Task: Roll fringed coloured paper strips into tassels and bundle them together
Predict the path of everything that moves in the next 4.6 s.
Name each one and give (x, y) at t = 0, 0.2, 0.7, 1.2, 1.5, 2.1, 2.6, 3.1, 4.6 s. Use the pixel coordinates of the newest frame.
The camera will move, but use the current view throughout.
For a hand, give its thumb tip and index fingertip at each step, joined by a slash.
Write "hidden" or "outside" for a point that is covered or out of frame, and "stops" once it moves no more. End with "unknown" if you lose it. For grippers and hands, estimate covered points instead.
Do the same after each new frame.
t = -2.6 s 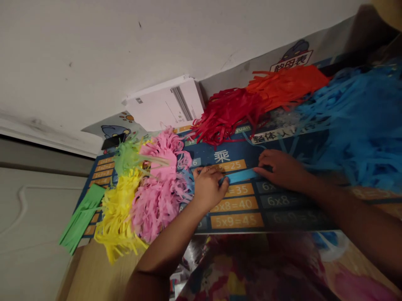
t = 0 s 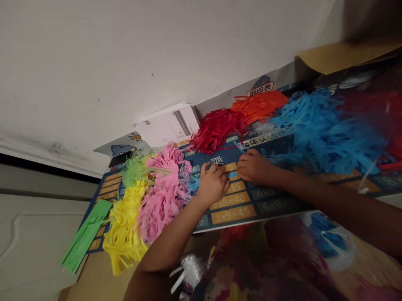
blue fringed paper strip: (233, 175) (233, 174) (233, 174) (233, 173) (231, 173) (237, 220) (235, 213) (211, 214) (224, 210)
left hand: (230, 180)/(230, 177) (228, 177)/(228, 176) (221, 175)/(221, 177) (229, 179)/(232, 177) (228, 177)/(230, 175) (231, 205)/(235, 207) (232, 197)/(236, 196) (200, 184)/(203, 187) (236, 198)/(239, 199)
right hand: (239, 171)/(242, 175) (237, 170)/(239, 171) (246, 168)/(248, 170) (239, 171)/(238, 175) (235, 173)/(235, 175) (233, 203)/(236, 200) (233, 197)/(239, 198) (287, 141)/(283, 144) (243, 197)/(250, 199)

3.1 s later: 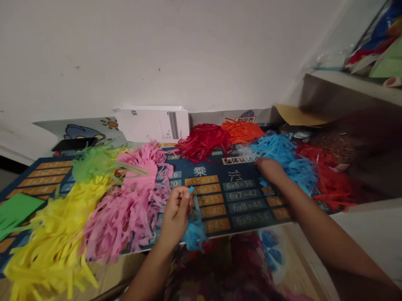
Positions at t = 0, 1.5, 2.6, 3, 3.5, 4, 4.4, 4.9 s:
blue fringed paper strip: (195, 224) (207, 221) (209, 218) (214, 218) (210, 229) (210, 232) (207, 232) (211, 235)
white string: (317, 171) (317, 171) (317, 171) (317, 171) (317, 171) (314, 177) (318, 177) (268, 220)
left hand: (189, 191)/(188, 195) (221, 209)/(223, 210) (223, 216)/(223, 211) (224, 212)/(226, 212) (227, 210)/(225, 213) (222, 205)/(223, 206) (214, 205)/(213, 203) (210, 205)/(204, 204)
right hand: (260, 166)/(256, 168) (226, 209)/(231, 212) (225, 212)/(226, 215) (228, 210)/(226, 211) (315, 145)/(308, 146) (317, 139)/(318, 143) (326, 145)/(326, 147) (219, 206)/(217, 210)

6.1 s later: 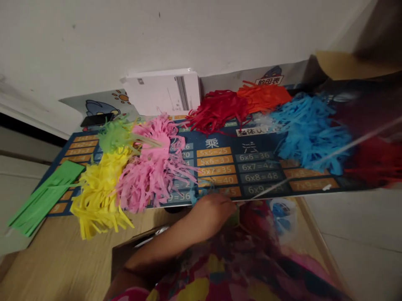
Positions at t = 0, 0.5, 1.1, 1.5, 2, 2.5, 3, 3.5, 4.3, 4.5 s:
white string: (327, 158) (330, 153) (333, 148) stops

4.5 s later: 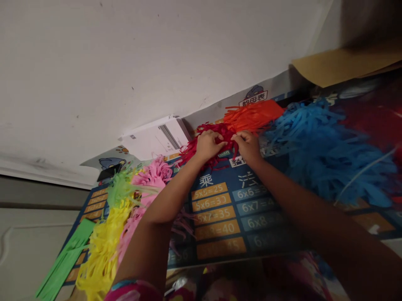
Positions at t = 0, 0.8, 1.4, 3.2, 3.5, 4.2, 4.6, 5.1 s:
red fringed paper strip: (226, 140) (221, 135) (215, 141) (204, 212) (264, 208) (233, 215) (237, 207) (237, 205)
left hand: (226, 143)/(222, 140) (218, 141)/(215, 142) (210, 138)/(210, 138) (190, 233)/(198, 216) (235, 232)/(242, 219) (206, 240)/(207, 215) (219, 215)/(223, 207) (222, 203)/(220, 202)
right hand: (235, 135)/(235, 142) (230, 138)/(224, 140) (215, 157)/(215, 145) unknown

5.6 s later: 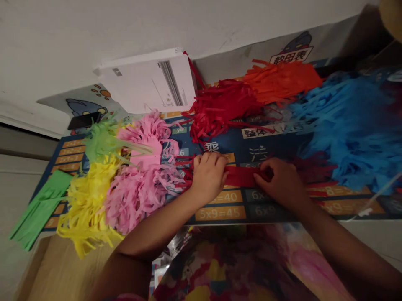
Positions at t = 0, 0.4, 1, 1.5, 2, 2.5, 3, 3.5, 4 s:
red fringed paper strip: (240, 176) (241, 177) (237, 174) (240, 171) (240, 170) (239, 172) (232, 167) (237, 175) (236, 174)
left hand: (227, 169)/(226, 164) (227, 189)/(231, 182) (225, 180)/(228, 177) (224, 168)/(220, 171) (223, 168)/(219, 172) (229, 174)/(229, 175) (228, 167)/(224, 171) (220, 179)/(221, 180) (220, 173)/(215, 176)
right hand: (256, 172)/(260, 172) (261, 186)/(252, 179) (251, 184)/(248, 179) (256, 169)/(258, 172) (254, 168)/(259, 173) (253, 175)/(251, 175) (243, 172)/(244, 170) (254, 173)/(253, 175) (252, 169)/(258, 173)

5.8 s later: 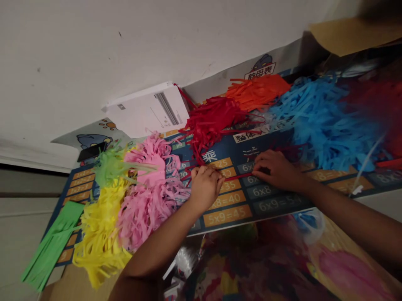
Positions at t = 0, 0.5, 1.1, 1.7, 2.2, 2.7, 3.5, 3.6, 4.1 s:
red fringed paper strip: (238, 177) (236, 175) (245, 205) (231, 241) (207, 226) (215, 224) (216, 227) (217, 228) (227, 226)
left hand: (224, 178)/(220, 180) (234, 184)/(236, 180) (236, 207)/(242, 205) (229, 215)/(235, 213) (187, 199)/(189, 201) (206, 194)/(207, 196) (215, 197)/(216, 197) (222, 196)/(223, 196) (237, 199)/(239, 199)
right hand: (252, 171)/(254, 173) (242, 176)/(244, 178) (241, 213)/(242, 207) (231, 215)/(234, 200) (271, 131)/(264, 131) (254, 128)/(255, 131) (255, 132)/(253, 131) (249, 155)/(251, 151) (246, 192)/(247, 185)

